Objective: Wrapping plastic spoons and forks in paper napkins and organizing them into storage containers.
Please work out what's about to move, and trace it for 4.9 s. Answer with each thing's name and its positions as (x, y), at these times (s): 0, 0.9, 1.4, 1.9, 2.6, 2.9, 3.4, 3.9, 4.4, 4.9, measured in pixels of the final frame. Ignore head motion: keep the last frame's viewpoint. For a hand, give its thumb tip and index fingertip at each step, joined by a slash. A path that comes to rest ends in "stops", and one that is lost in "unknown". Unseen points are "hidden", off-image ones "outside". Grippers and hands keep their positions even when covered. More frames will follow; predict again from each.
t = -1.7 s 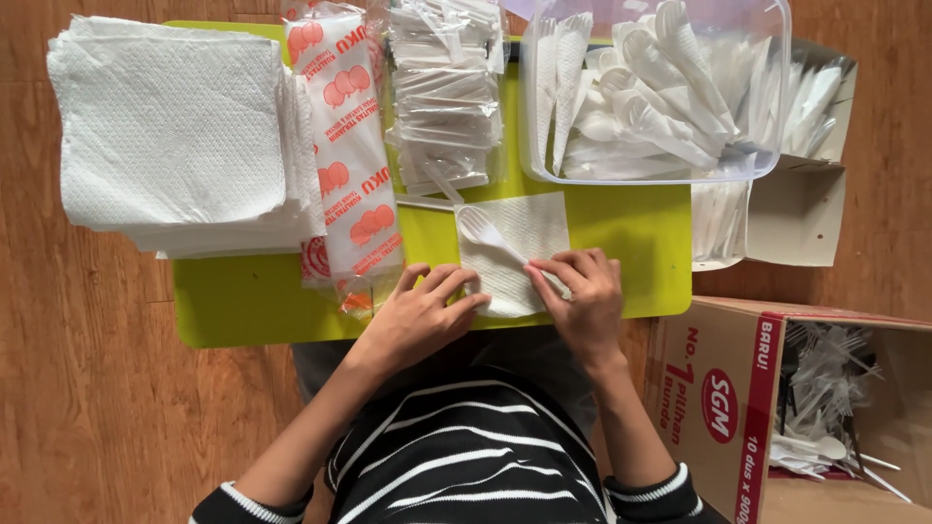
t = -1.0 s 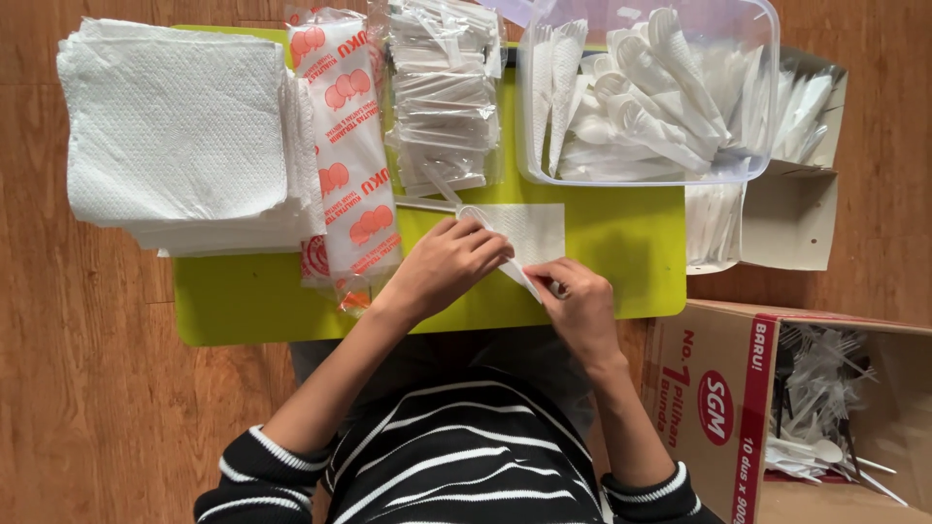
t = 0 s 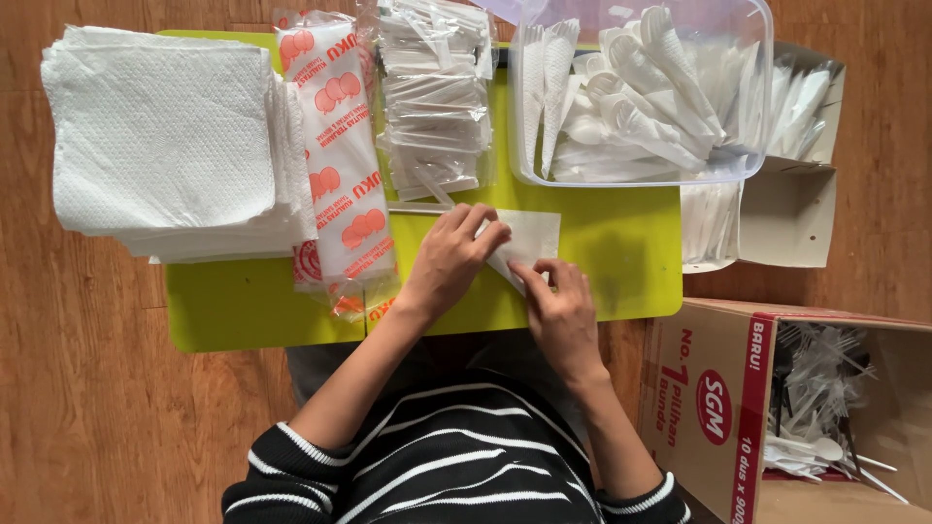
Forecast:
white paper napkin: (524, 245) (517, 254) (490, 262) (490, 265) (501, 248) (507, 240) (518, 272) (525, 239) (516, 232) (515, 202)
nested white plastic fork and spoon: hidden (486, 242) (479, 245) (481, 245) (506, 233) (514, 225) (519, 245) (521, 224) (515, 220) (511, 194)
left hand: (506, 235)/(496, 233) (473, 275)/(497, 257) (470, 281)/(480, 272) (476, 257)/(466, 245) (498, 254)/(489, 232) (496, 246)/(496, 232) (520, 276)/(524, 251) (528, 262)/(509, 237) (521, 258)/(506, 242) (538, 233)/(522, 211)
right hand: (527, 282)/(514, 265) (537, 243)/(554, 241) (491, 297)/(493, 294) (503, 276)/(516, 263) (502, 265)/(512, 239) (513, 260)/(509, 235) (529, 284)/(503, 240) (532, 257)/(516, 247) (530, 252)/(517, 237) (527, 234)/(537, 225)

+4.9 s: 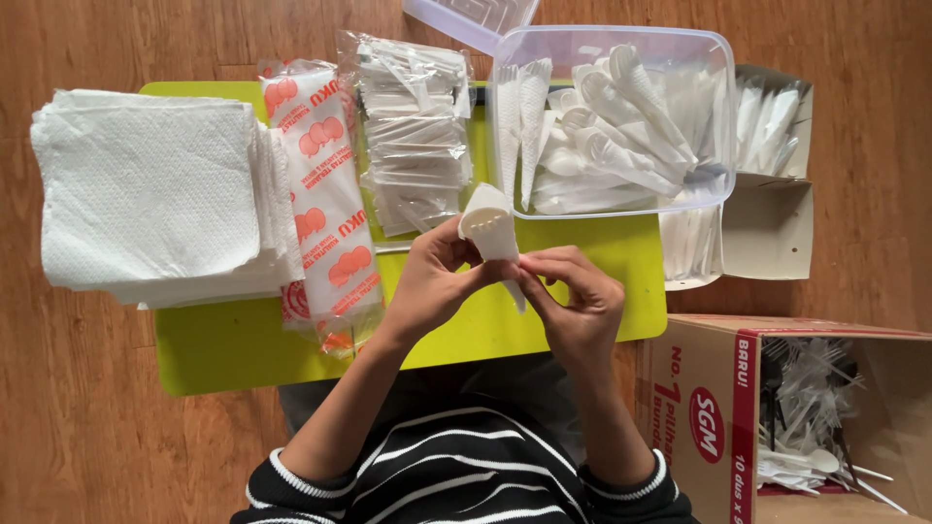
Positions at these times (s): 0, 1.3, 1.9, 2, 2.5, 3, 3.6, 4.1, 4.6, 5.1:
white paper napkin: (495, 240) (558, 136) hidden hidden hidden hidden hidden hidden hidden hidden
nested white plastic fork and spoon: (491, 233) (559, 100) hidden hidden hidden hidden hidden hidden hidden hidden
white paper napkin: (150, 189) (150, 189) (150, 189) (150, 189) (154, 186) (159, 207) (379, 189) (480, 286) (488, 290) (480, 282)
left hand: (519, 269)/(503, 247) (452, 267)/(451, 243) (233, 273)/(206, 244) (231, 279)/(196, 244) (212, 265)/(192, 272) (28, 248)/(21, 239) (267, 340)/(254, 311) (441, 321)/(439, 283) (495, 317)/(487, 266) (506, 330)/(491, 268)
right hand: (507, 272)/(517, 262) (554, 127)/(555, 122) (473, 96)/(472, 91) (390, 136)/(386, 129) (147, 207)/(144, 216) (258, 151)/(245, 129) (387, 208)/(395, 186) (501, 285)/(503, 265) (512, 293)/(515, 250) (565, 311)/(574, 264)

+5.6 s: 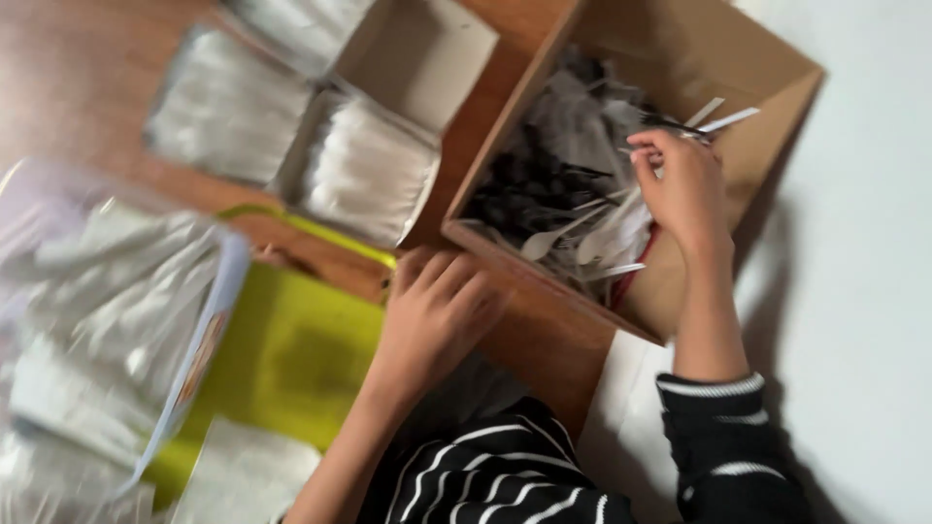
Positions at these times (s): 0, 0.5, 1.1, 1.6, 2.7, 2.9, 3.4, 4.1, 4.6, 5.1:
white plastic spoon: hidden (661, 152) (579, 183) (548, 152) (240, 485) outside outside outside outside outside
white plastic fork: hidden hidden hidden hidden (268, 401) outside outside (256, 497) (262, 496) outside
left hand: (505, 294)/(488, 292) (518, 222)/(510, 227) (545, 236)/(541, 195) (522, 183)/(527, 170) (233, 474)/(257, 414) outside/(206, 522) outside outside outside outside
right hand: (632, 158)/(631, 143) (637, 185)/(641, 185) (629, 154)/(627, 143) (619, 225)/(615, 222) (269, 417)/(261, 396) outside outside (254, 519)/(242, 501) (259, 511)/(258, 495) outside

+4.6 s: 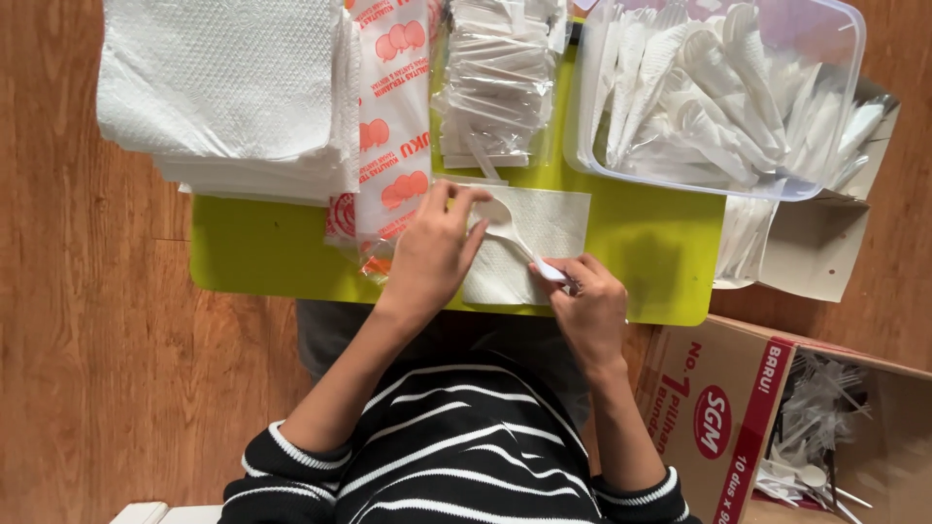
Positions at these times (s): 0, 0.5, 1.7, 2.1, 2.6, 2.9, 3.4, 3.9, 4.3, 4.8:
white plastic fork: (550, 271) (538, 248) (530, 254) (531, 255) (515, 235) (513, 234) (513, 235) (510, 234) (508, 232) hidden
left hand: (482, 224)/(486, 199) (523, 234)/(521, 214) (514, 235)/(510, 243) (517, 235)/(510, 242) (477, 281)/(485, 273) (458, 263)/(476, 267) (481, 271)/(472, 263) (486, 288)/(472, 283) (492, 286)/(484, 283) (549, 225)/(540, 220)
right hand: (531, 271)/(546, 266) (536, 267)/(554, 250) (532, 268)/(539, 259) (538, 277)/(543, 271) (549, 276)/(554, 263) (538, 272)/(538, 266) (534, 269)/(538, 266) (535, 268)/(538, 264) (534, 268)/(537, 265) (561, 261)/(551, 254)

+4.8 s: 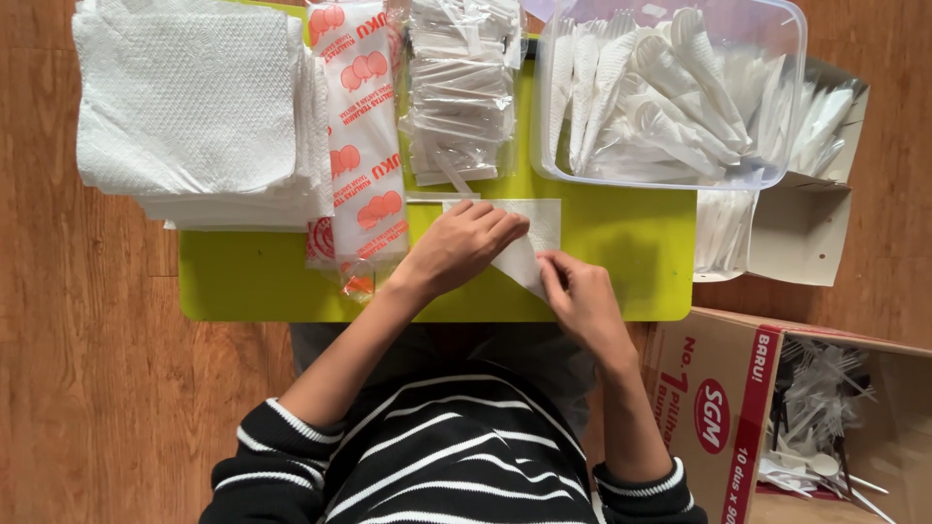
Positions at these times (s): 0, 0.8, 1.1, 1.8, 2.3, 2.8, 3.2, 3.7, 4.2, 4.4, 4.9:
white paper napkin: (521, 245) (522, 236) (520, 235) (517, 246) (494, 248) (492, 246) (495, 251) (514, 253) (533, 277) (539, 257) (541, 286)
white plastic fork: hidden hidden (485, 238) (479, 236) (479, 238) (481, 229) (483, 229) (507, 239) (535, 250) (539, 236) (536, 263)
left hand: (522, 231)/(513, 228) (520, 209)/(525, 199) (497, 260)/(507, 247) (489, 255)/(498, 247) (481, 257)/(481, 262) (487, 257)/(473, 224) (485, 257)/(476, 228) (509, 263)/(507, 252) (532, 272)/(533, 257) (537, 261)/(529, 252) (556, 313)/(558, 280)
right hand: (538, 266)/(528, 260) (530, 282)/(521, 264) (526, 279)/(521, 265) (539, 235)/(552, 236) (501, 282)/(511, 289) (493, 293)/(494, 282) (509, 273)/(524, 271) (530, 281)/(536, 281) (543, 301)/(527, 298) (558, 291)/(534, 262) (551, 313)/(522, 287)

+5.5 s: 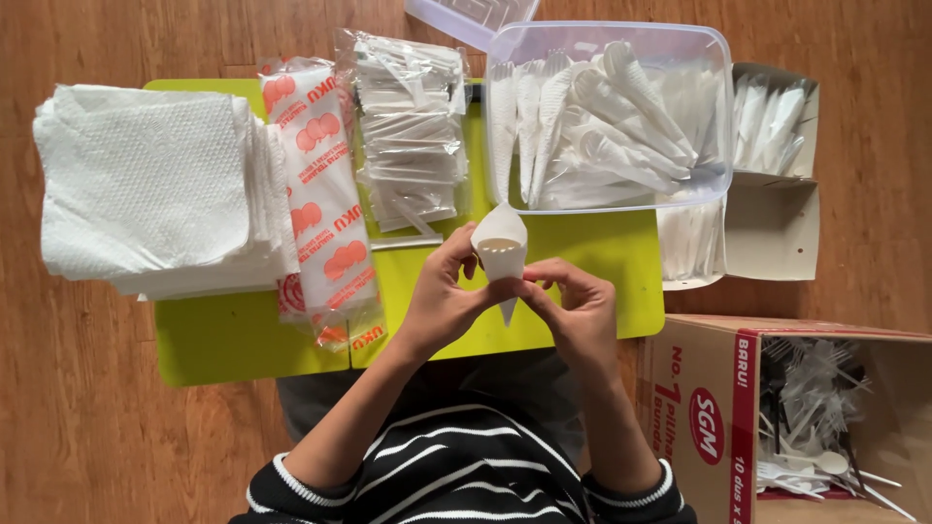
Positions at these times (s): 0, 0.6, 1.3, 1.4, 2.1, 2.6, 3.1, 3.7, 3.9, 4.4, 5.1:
white paper napkin: (502, 259) (638, 86) (576, 128) (574, 128) hidden hidden hidden hidden hidden hidden hidden
white paper napkin: (146, 182) (146, 182) (146, 182) (146, 182) (146, 182) (152, 194) (332, 199) (483, 282) (480, 281) (486, 278) (521, 280)
left hand: (523, 289)/(505, 254) (497, 255)/(488, 227) (470, 259)/(466, 244) (470, 259)/(466, 243) (244, 256)/(202, 224) (157, 245)/(153, 240) (288, 346)/(278, 325) (475, 304)/(470, 256) (486, 307)/(467, 253) (496, 310)/(472, 254) (605, 356)/(622, 345)
right hand: (508, 291)/(516, 275) (625, 128)/(632, 131) (582, 111)/(587, 105) (580, 109)/(583, 107) (524, 89)/(542, 94) (318, 192)/(305, 169) (354, 216)/(360, 212) (501, 281)/(538, 244) (501, 290)/(514, 253) (504, 292)/(531, 244) (718, 343)/(747, 316)

